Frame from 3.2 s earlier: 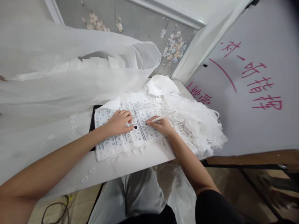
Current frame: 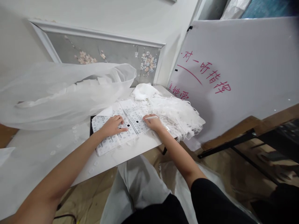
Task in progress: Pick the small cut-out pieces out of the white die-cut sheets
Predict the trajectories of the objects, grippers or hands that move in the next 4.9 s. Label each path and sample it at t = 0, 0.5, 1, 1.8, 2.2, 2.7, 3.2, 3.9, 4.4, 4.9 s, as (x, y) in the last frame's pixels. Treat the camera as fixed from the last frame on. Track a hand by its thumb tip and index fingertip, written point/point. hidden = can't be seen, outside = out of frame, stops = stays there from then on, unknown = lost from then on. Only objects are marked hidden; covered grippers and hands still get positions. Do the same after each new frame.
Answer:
white pen-shaped picking tool: (151, 118) (153, 114) (151, 116) (150, 117) (151, 115) (152, 115) (166, 112) (148, 124) (148, 124) (148, 127)
left hand: (128, 129)/(122, 125) (128, 130)/(122, 125) (127, 129)/(122, 125) (127, 130)/(123, 125) (129, 132)/(136, 126) (139, 142)/(142, 130) (138, 138)/(140, 130) (135, 132)/(135, 122) stops
right hand: (144, 119)/(143, 120) (147, 115)/(146, 116) (145, 117)/(145, 118) (144, 116)/(143, 117) (146, 116)/(144, 118) (145, 116)/(143, 117) (158, 107)/(156, 108) (140, 127)/(140, 128) (139, 128)/(139, 129) (139, 129)/(137, 131)

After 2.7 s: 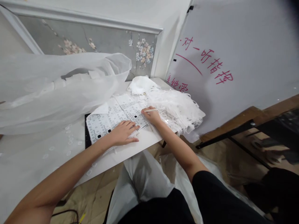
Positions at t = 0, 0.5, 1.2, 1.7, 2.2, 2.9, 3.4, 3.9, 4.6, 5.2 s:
white pen-shaped picking tool: (150, 110) (166, 107) (147, 120) (146, 121) (147, 124) (146, 124) (146, 122) (144, 124) (159, 115) (157, 117)
left hand: (139, 140)/(140, 127) (137, 136)/(139, 127) (134, 129)/(133, 119) (133, 129)/(133, 118) (134, 129)/(133, 118) (133, 128)/(133, 119) (132, 128)/(135, 128) (132, 130)/(135, 129) (137, 134)/(139, 127) (137, 133)/(139, 127)
right hand: (143, 111)/(141, 113) (157, 102)/(154, 102) (139, 124)/(138, 124) (138, 125)/(138, 125) (137, 126)/(136, 127) (137, 124)/(136, 125) (138, 123)/(136, 125) (138, 121)/(137, 123) (148, 119)/(148, 120) (147, 121)/(147, 121)

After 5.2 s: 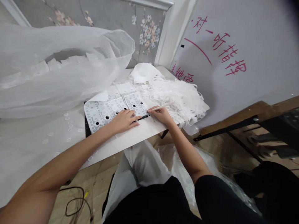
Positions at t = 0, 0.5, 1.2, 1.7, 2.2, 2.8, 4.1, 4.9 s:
white pen-shaped picking tool: (160, 108) (157, 112) (157, 108) (170, 104) (173, 102) (177, 104) hidden (117, 107)
stack of white die-cut sheets: (119, 109) (119, 109) (119, 109) (119, 109) (123, 107) (130, 109) (132, 111) (126, 120)
left hand: (139, 123)/(141, 117) (139, 123)/(141, 117) (139, 124)/(141, 117) (138, 122)/(140, 117) (141, 111)/(142, 109) (156, 86)/(157, 72) (125, 137)/(129, 132) (110, 128)/(105, 108)
right hand: (149, 111)/(149, 111) (148, 113)/(146, 113) (151, 106)/(149, 107) (159, 100)/(158, 108) (162, 99)/(159, 102) (167, 99)/(162, 102) (163, 98)/(165, 101) (104, 118)/(108, 119)

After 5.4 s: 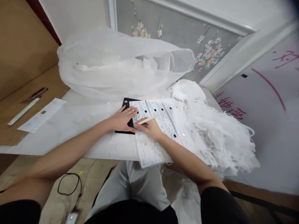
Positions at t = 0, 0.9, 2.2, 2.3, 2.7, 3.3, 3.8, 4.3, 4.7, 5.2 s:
white pen-shaped picking tool: (148, 119) (164, 107) (161, 115) (165, 110) (157, 116) (157, 117) (157, 122) (154, 130) (154, 131) (207, 114)
stack of white die-cut sheets: (155, 132) (156, 135) (161, 136) (161, 136) (159, 134) (159, 134) (159, 134) (159, 134) (160, 134) (159, 137)
left hand: (137, 132)/(138, 109) (137, 132)/(136, 106) (142, 125)/(142, 124) (140, 126)/(140, 125) (134, 134)/(145, 131) stops
right hand: (136, 125)/(135, 125) (156, 105)/(153, 106) (149, 119)/(147, 119) (150, 117)/(149, 118) (147, 121)/(146, 122) (147, 122)/(146, 122) (146, 125)/(146, 126) (146, 125)/(146, 127) (147, 124)/(146, 125) (203, 103)/(198, 102)

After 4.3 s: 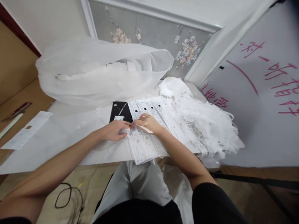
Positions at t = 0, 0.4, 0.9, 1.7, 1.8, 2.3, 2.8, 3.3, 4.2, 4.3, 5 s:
white pen-shaped picking tool: (144, 129) (145, 129) (190, 106) (153, 112) (152, 112) (153, 110) (159, 106) (160, 113) (158, 122) (157, 126) (184, 116)
left hand: (126, 133)/(133, 130) (127, 134)/(134, 131) (125, 134)/(135, 131) (133, 127)/(130, 116) (133, 128)/(131, 113) (133, 125)/(130, 124) (130, 127)/(133, 128) (137, 127)/(139, 127) (140, 132)/(147, 124) stops
right hand: (136, 125)/(137, 126) (137, 124)/(136, 125) (184, 97)/(181, 96) (136, 117)/(137, 118) (137, 116)/(138, 117) (139, 114)/(139, 115) (152, 108)/(153, 109) (151, 116)/(151, 116) (148, 122)/(146, 122) (148, 123)/(145, 122) unknown

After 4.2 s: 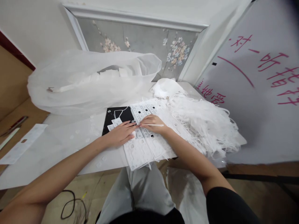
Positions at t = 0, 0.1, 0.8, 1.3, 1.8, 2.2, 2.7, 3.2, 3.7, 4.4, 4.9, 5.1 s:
white pen-shaped picking tool: (152, 125) (151, 129) (177, 117) (200, 106) (153, 117) (151, 117) (156, 114) (156, 115) (159, 122) (242, 128) (231, 121) (181, 110)
stack of white die-cut sheets: (146, 135) (146, 135) (146, 140) (147, 140) (145, 140) (145, 137) (149, 136) (149, 136) (149, 136) (147, 142) stops
white sheet offcut: hidden hidden hidden hidden hidden hidden hidden hidden hidden (199, 111) (188, 109) hidden
left hand: (134, 136)/(140, 128) (134, 137)/(140, 128) (134, 136)/(140, 128) (131, 132)/(135, 131) (132, 132)/(134, 131) (133, 131)/(134, 126) (135, 138)/(141, 132) (135, 138)/(141, 131) (135, 139)/(141, 131) (133, 139)/(140, 131) (132, 138)/(138, 132) (132, 137)/(130, 135)

